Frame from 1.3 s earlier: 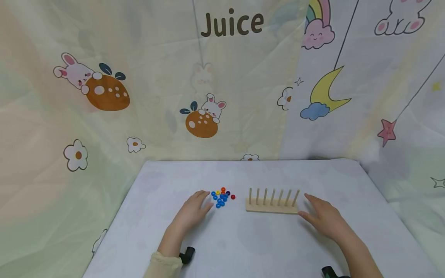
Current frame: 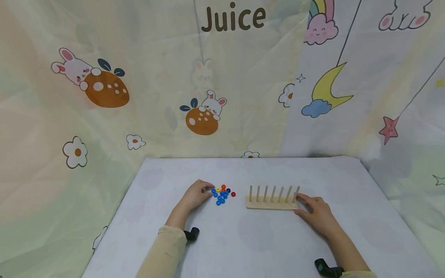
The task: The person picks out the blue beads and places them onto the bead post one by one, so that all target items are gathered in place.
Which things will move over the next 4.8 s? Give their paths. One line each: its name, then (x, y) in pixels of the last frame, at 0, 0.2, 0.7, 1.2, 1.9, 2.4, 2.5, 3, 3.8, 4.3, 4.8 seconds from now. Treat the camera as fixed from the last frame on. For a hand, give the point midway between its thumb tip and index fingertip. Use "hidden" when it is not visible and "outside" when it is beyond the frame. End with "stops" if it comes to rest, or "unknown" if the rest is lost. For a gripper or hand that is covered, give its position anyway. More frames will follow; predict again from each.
blue bead: (213, 191) (214, 191) (213, 190) (212, 187) (231, 183) (248, 184) (249, 185) (251, 187) (251, 196) (251, 199) (251, 201)
left hand: (214, 192) (215, 192) (215, 192) (214, 189) (233, 185) (250, 186) (252, 186) (254, 189) (253, 198) stops

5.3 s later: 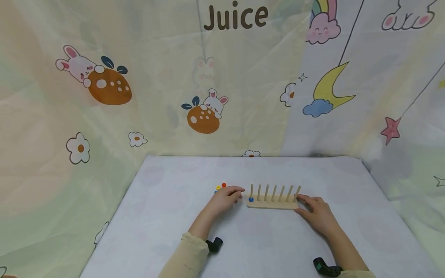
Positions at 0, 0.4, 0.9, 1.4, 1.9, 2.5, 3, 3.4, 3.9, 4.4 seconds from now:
blue bead: (216, 193) (216, 193) (216, 193) (216, 193) (216, 192) (216, 192) (216, 191) (217, 189) (219, 185) (230, 182)
left hand: (244, 193) (222, 186) (214, 188) (216, 191) (218, 193) (218, 193) (218, 192) (218, 191) (222, 187) (233, 184)

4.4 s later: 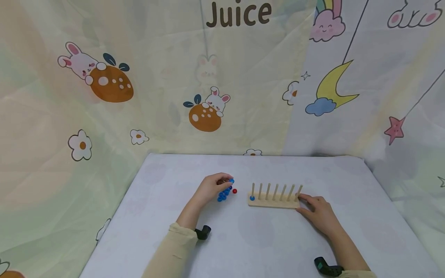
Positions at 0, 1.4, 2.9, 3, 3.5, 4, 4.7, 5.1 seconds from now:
blue bead: (232, 181) (253, 184) (252, 197) stops
left hand: (234, 183) (257, 186) (254, 198) (253, 197) (232, 189) (219, 196) (221, 200) (221, 199)

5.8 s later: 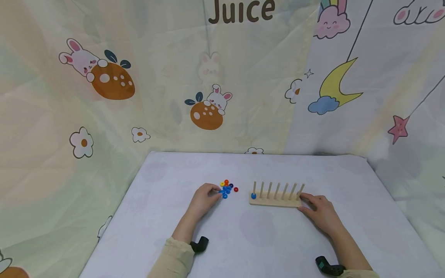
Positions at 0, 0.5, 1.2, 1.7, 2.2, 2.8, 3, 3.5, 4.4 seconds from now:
blue bead: (221, 192) (227, 187) (247, 180) (254, 180) (255, 184) (254, 190) (254, 192) stops
left hand: (222, 193) (230, 189) (249, 182) (257, 182) (258, 185) (257, 192) (256, 193) (255, 195) (229, 187)

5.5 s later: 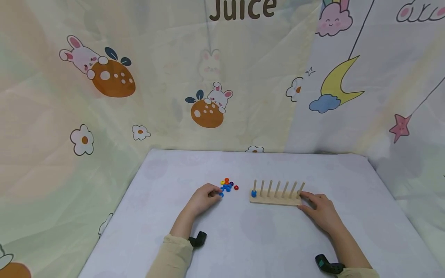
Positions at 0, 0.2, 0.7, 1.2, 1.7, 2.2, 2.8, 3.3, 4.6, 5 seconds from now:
blue bead: (221, 195) (221, 195) (221, 195) (221, 195) (223, 192) (230, 186) (245, 178) (255, 179) (254, 189) (254, 190)
left hand: (222, 195) (223, 196) (223, 197) (224, 197) (224, 194) (231, 187) (248, 180) (257, 181) (257, 191) (256, 192)

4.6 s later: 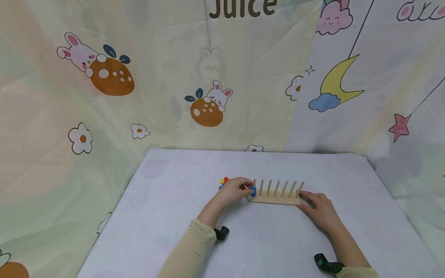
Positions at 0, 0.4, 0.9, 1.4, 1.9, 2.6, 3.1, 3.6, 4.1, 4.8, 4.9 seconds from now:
blue bead: (222, 188) (222, 188) (222, 188) (222, 188) (222, 188) (221, 187) (221, 187) (223, 184) (231, 178) (253, 178) (255, 178)
left hand: (256, 190) (255, 191) (248, 189) (224, 182) (220, 186) (222, 188) (223, 188) (224, 185) (234, 180) (256, 180) (258, 180)

